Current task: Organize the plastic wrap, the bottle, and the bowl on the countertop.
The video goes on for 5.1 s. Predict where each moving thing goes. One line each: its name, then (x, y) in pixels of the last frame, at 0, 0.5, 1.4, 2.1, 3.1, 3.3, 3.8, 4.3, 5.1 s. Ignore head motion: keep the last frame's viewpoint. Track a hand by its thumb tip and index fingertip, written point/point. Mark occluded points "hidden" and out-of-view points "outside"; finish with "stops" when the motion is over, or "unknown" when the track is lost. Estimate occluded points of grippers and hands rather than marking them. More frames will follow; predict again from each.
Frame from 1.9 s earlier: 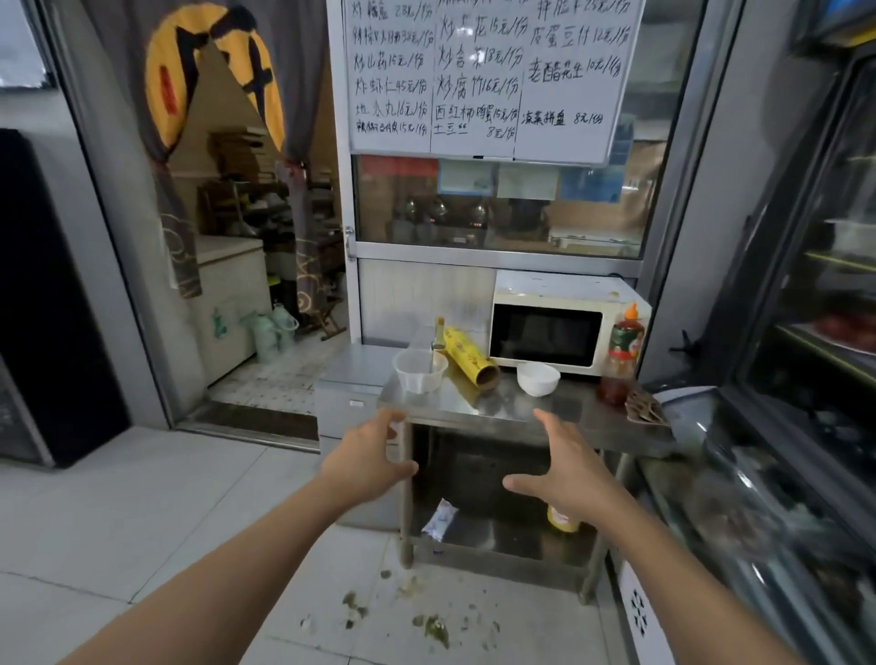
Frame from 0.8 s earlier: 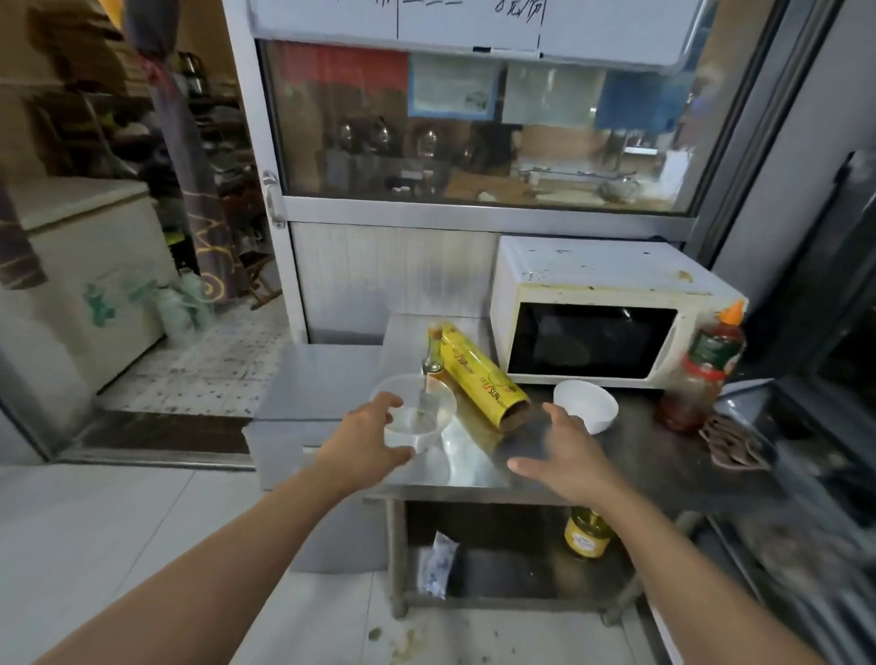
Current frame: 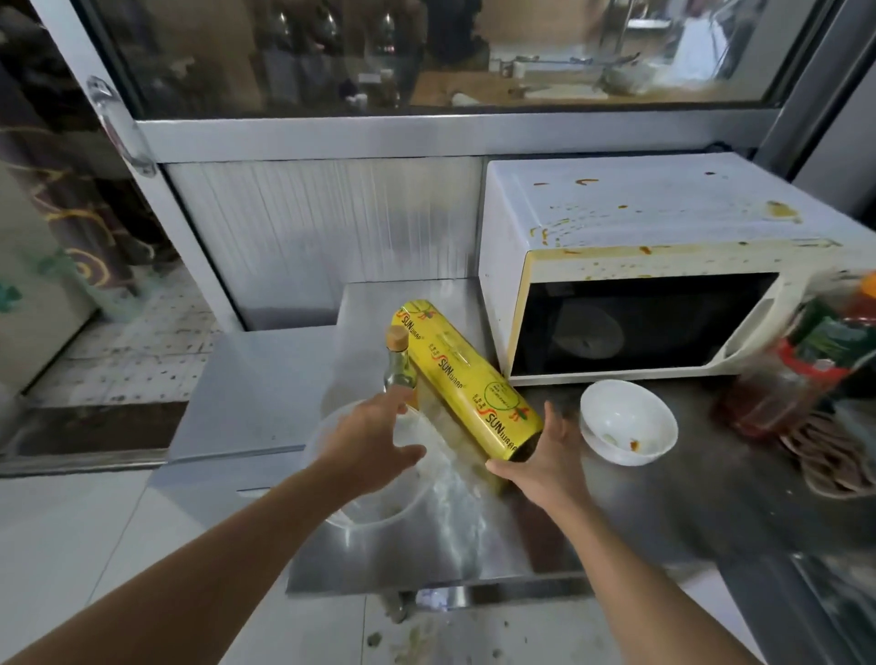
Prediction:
yellow plastic wrap roll: (467, 380) (460, 381) (430, 288) (405, 263) (405, 256) (408, 253) (443, 218) (457, 217) (459, 219)
left hand: (425, 448)/(416, 391) (427, 434)/(433, 378) (362, 292)/(366, 237) (350, 249)/(347, 208) (398, 266)/(405, 214) (402, 264)/(405, 211) (440, 223)/(440, 179) (459, 219)/(446, 186) (460, 222)/(444, 188)
right hand: (484, 461)/(552, 397) (477, 461)/(532, 415) (431, 267)/(487, 230) (372, 195)/(412, 170) (392, 208)/(417, 173) (398, 206)/(413, 177) (432, 166)/(451, 146) (455, 167)/(471, 150) (452, 172)/(467, 148)

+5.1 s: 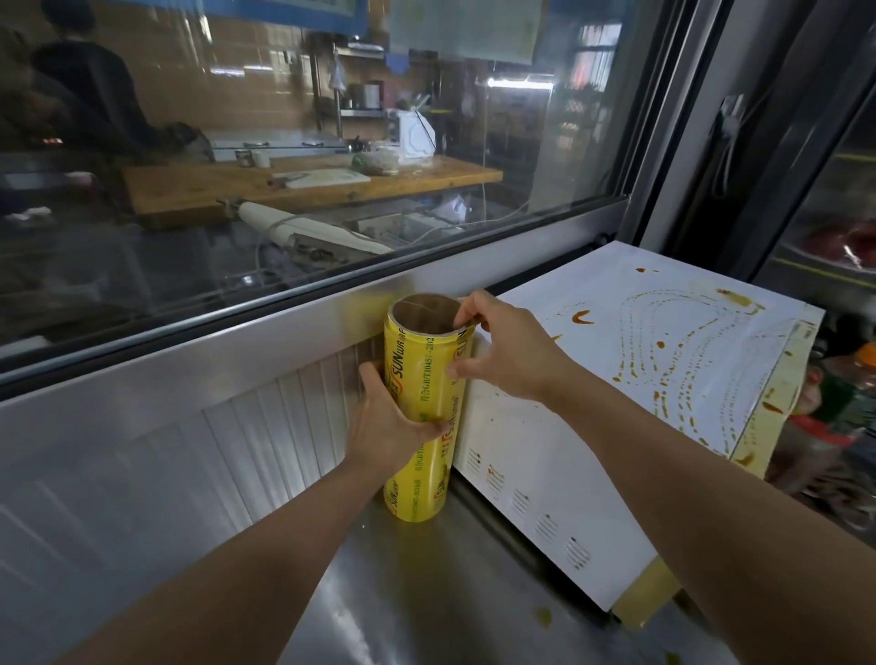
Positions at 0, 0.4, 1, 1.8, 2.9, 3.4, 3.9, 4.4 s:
small green glass bottle: outside outside outside outside (442, 630) (367, 486) stops
left hand: (455, 423)/(396, 377) (453, 422)/(397, 378) (446, 467)/(370, 374) outside (453, 607)/(435, 586) (377, 464)/(363, 449) (378, 465)/(361, 445) (459, 604)/(418, 532)
right hand: (441, 367)/(454, 326) (444, 363)/(451, 321) (481, 423)/(503, 315) outside (533, 640)/(553, 538) (456, 545)/(480, 475) (468, 552)/(493, 486) outside/(610, 581)

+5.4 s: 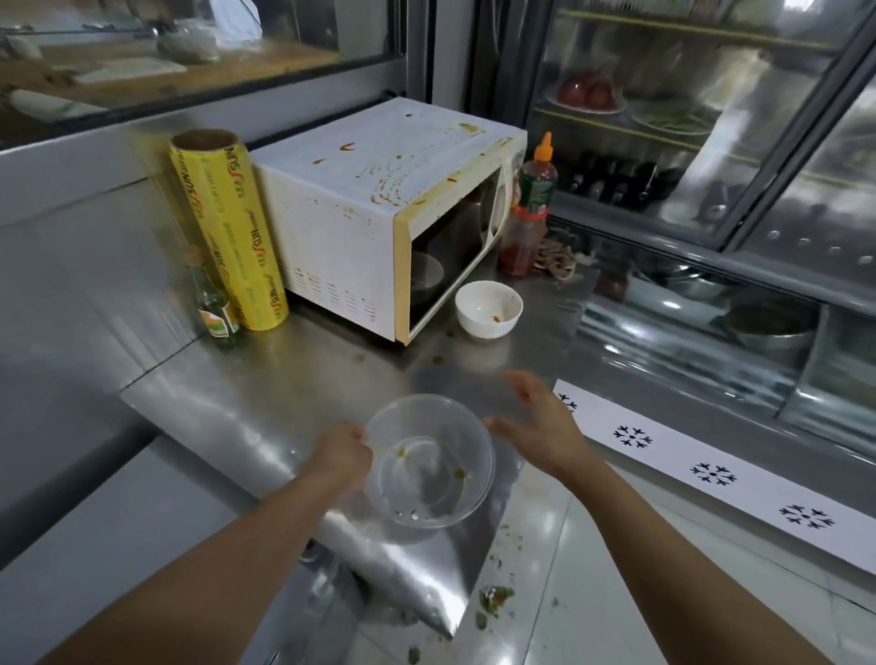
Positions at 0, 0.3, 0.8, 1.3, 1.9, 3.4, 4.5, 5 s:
clear plastic bowl: (426, 461) (429, 412) (425, 402) (429, 388) stops
small white bowl: (489, 308) (489, 308) (489, 308) (489, 308) (491, 306) (425, 399) (426, 388) (426, 388)
left hand: (358, 454)/(369, 442) (365, 406)/(377, 397) (385, 383)/(373, 376) (459, 329)/(432, 311) (488, 316)/(460, 308) (404, 439)/(363, 422) (502, 290)/(467, 276) (513, 238)/(483, 230)
right hand: (484, 418)/(501, 369) (495, 383)/(516, 344) (504, 347)/(514, 315) (522, 310)/(520, 280) (508, 314)/(502, 295) (454, 379)/(436, 354) (534, 269)/(538, 231) (536, 208)/(546, 176)

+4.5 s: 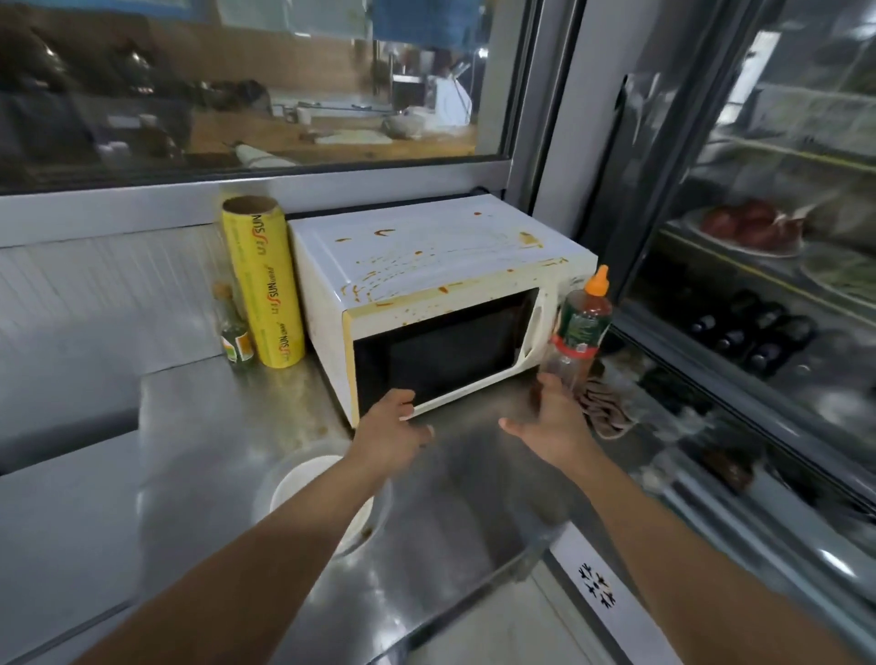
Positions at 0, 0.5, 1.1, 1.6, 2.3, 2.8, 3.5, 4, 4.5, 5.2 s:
clear plastic bowl: (322, 503) (322, 503) (322, 503) (322, 503) (326, 505) (334, 502) (203, 546) outside outside outside
small white bowl: (320, 503) (320, 503) (320, 503) (320, 503) (320, 503) (323, 507) (184, 555) outside outside outside
red sauce bottle with orange cap: (575, 339) (575, 341) (572, 341) (534, 361) (431, 425) (429, 439) (355, 436) (191, 409) (63, 373) (122, 310)
left hand: (432, 428)/(413, 395) (509, 370)/(485, 348) (478, 383)/(458, 365) (434, 411)/(413, 388) (288, 518)/(249, 483) (280, 527)/(273, 503) (114, 593)/(109, 554) outside outside outside
right hand: (497, 418)/(534, 374) (565, 344)/(601, 311) (557, 334)/(595, 314) (515, 355)/(558, 324) (391, 426)/(455, 383) (392, 444)/(453, 401) (311, 447)/(378, 389) (129, 413)/(219, 353) (7, 367)/(108, 319) (93, 303)/(159, 280)

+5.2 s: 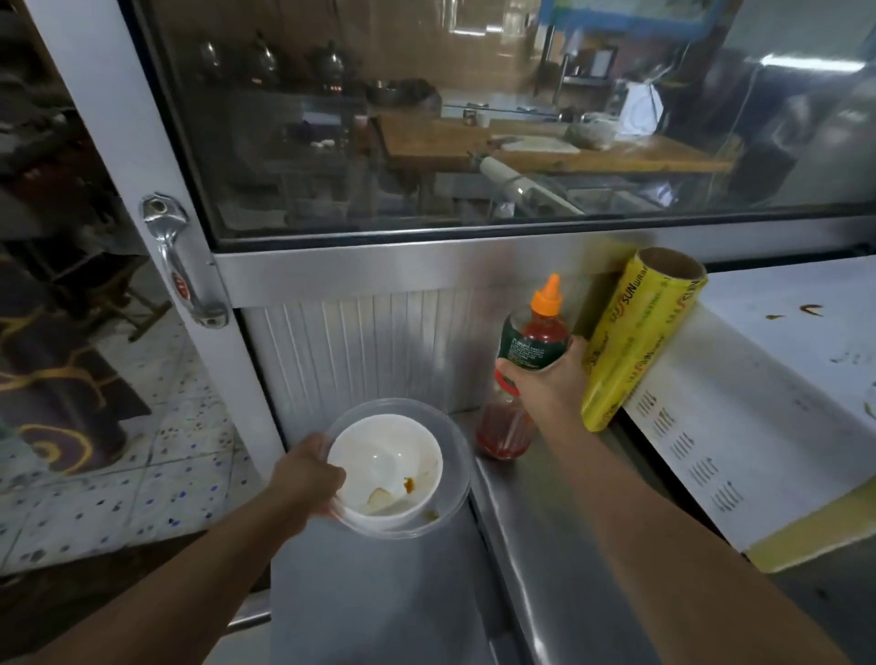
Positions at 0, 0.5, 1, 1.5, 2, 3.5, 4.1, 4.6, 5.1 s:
clear plastic bowl: (394, 468) (404, 469) (441, 472) (457, 473) (452, 477) (519, 475) stops
small white bowl: (385, 469) (394, 466) (432, 471) (448, 470) (444, 474) (510, 475) stops
red sauce bottle with orange cap: (523, 372) (509, 363) (509, 362) (510, 359) (533, 359) (537, 352) stops
left hand: (333, 477)/(339, 457) (348, 466)/(350, 453) (387, 468)/(391, 445) (406, 462)/(408, 440) (405, 465)/(409, 442) (490, 472)/(474, 454) (491, 508)/(460, 459) outside/(526, 631) outside
right hand: (497, 359)/(555, 340) (484, 358)/(533, 336) (523, 376)/(581, 339) (491, 367)/(552, 324) (520, 365)/(567, 329) (578, 459)/(617, 430) (608, 521)/(662, 470) outside unknown

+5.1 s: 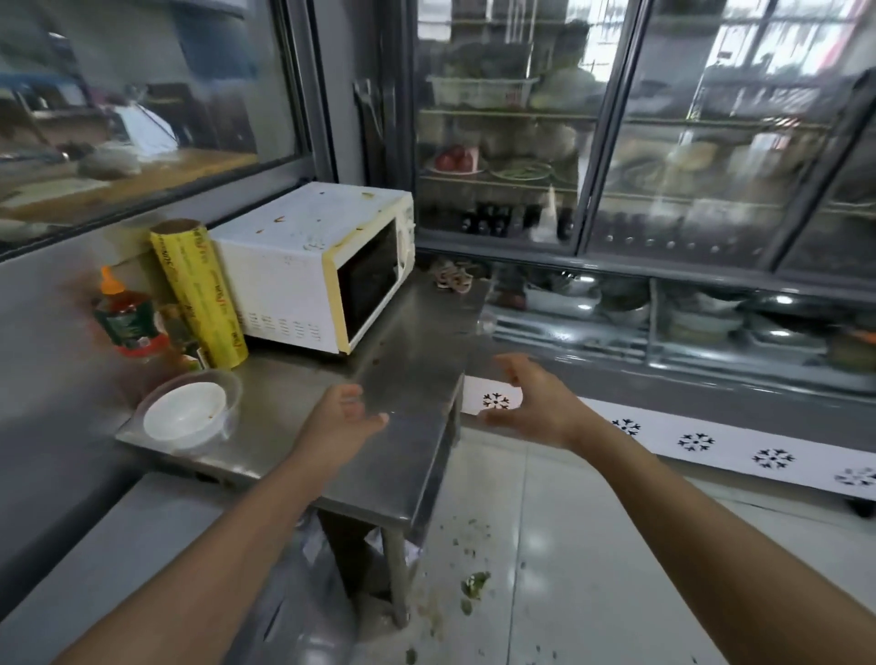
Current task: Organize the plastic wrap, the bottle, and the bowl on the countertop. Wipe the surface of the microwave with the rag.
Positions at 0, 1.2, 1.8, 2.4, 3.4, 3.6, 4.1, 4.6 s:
brown rag: (453, 277) (453, 277) (450, 284) (442, 313) (409, 268) (401, 261) (389, 255) (393, 235)
left hand: (387, 414)/(362, 390) (507, 276)/(482, 268) (457, 276)/(448, 266) (449, 274)/(434, 273) (417, 211)/(429, 210) (418, 187)/(428, 187) (377, 152)/(392, 149) (366, 166)/(372, 174)
right hand: (476, 411)/(489, 353) (552, 270)/(541, 242) (479, 267)/(466, 257) (454, 271)/(443, 273) (443, 202)/(442, 201) (439, 207)/(429, 205) (433, 203)/(428, 211) (453, 180)/(450, 177)

